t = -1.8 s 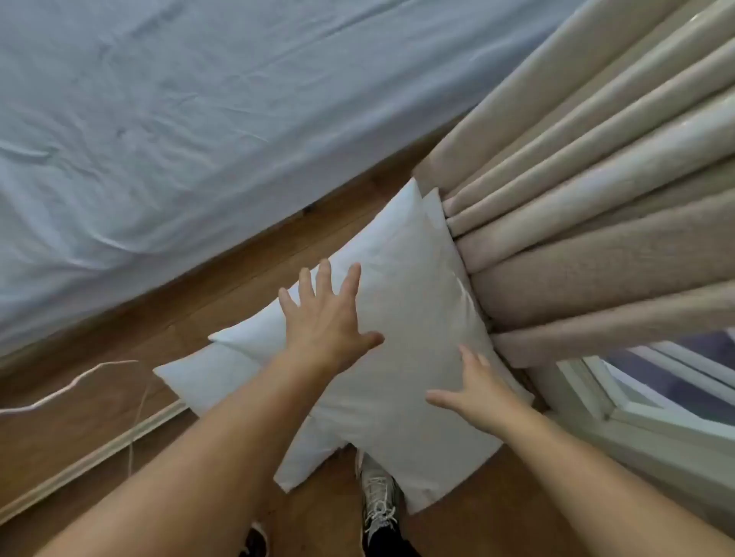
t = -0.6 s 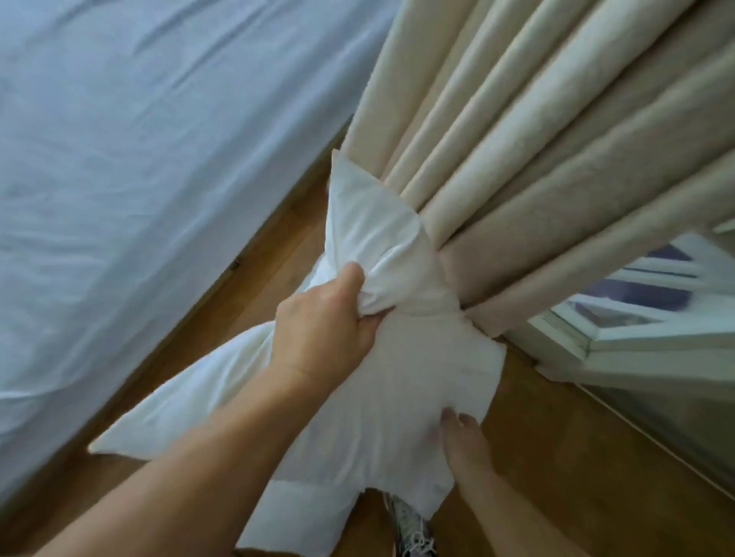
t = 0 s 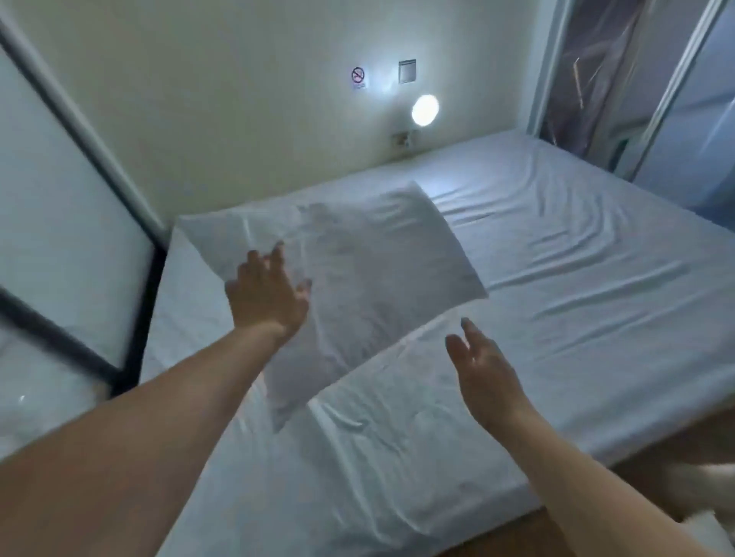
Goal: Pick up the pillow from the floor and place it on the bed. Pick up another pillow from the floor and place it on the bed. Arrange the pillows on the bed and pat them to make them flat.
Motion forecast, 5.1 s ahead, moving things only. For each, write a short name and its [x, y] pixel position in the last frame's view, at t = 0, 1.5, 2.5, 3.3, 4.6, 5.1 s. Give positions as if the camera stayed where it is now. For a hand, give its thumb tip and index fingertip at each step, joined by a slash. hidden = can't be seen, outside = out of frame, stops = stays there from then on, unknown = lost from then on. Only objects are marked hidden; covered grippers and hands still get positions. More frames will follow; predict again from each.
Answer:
white pillow: [345, 281] hidden [334, 240] stops
white pillow: hidden outside [395, 264] [407, 250] [222, 172] [228, 231]
left hand: [304, 275]/[273, 246] outside/[670, 541] [347, 307]/[330, 288] [382, 257]/[369, 252] [256, 131]/[251, 125] [225, 230]/[217, 222]
right hand: [447, 338]/[460, 320] outside [403, 285]/[413, 275] [383, 261]/[398, 245] [266, 134]/[276, 144] [242, 206]/[253, 199]

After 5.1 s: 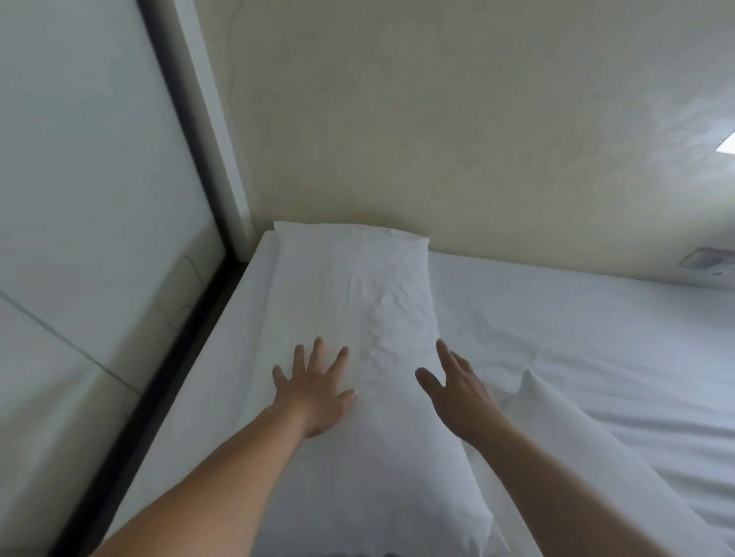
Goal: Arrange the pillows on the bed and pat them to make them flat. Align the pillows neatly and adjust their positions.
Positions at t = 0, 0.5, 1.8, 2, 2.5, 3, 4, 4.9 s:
white pillow: [597, 505] [597, 505] [597, 505] [597, 505] [597, 505] [597, 505] [597, 505] outside
white pillow: [356, 385] [360, 379] [266, 440] [287, 431] [303, 438] [302, 401] [323, 387] [323, 385]
left hand: [352, 386]/[342, 343] [338, 386]/[268, 341] [245, 502]/[254, 483] [240, 425]/[247, 414] [296, 444]/[264, 406] [226, 377]/[202, 392] [226, 447]/[186, 456] outside
right hand: [419, 367]/[441, 338] [391, 399]/[430, 373] [369, 382]/[368, 379] [382, 375]/[380, 372] [368, 421]/[397, 405] [372, 412]/[384, 407] [390, 422]/[415, 438] outside

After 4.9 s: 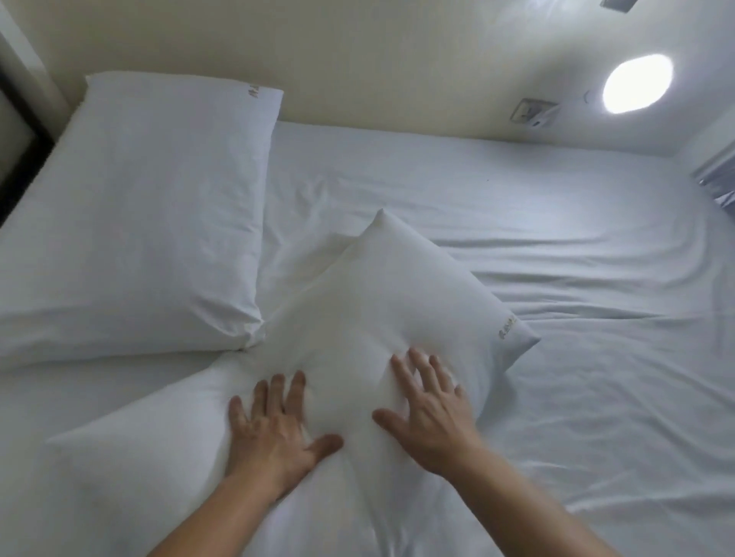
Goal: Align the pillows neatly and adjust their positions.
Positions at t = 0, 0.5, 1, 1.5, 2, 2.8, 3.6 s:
white pillow: [339, 408] [333, 482] outside outside outside outside outside
left hand: [341, 432]/[296, 370] [311, 454]/[293, 448] outside outside outside outside outside
right hand: [376, 409]/[397, 351] [380, 460]/[439, 428] outside outside outside outside outside

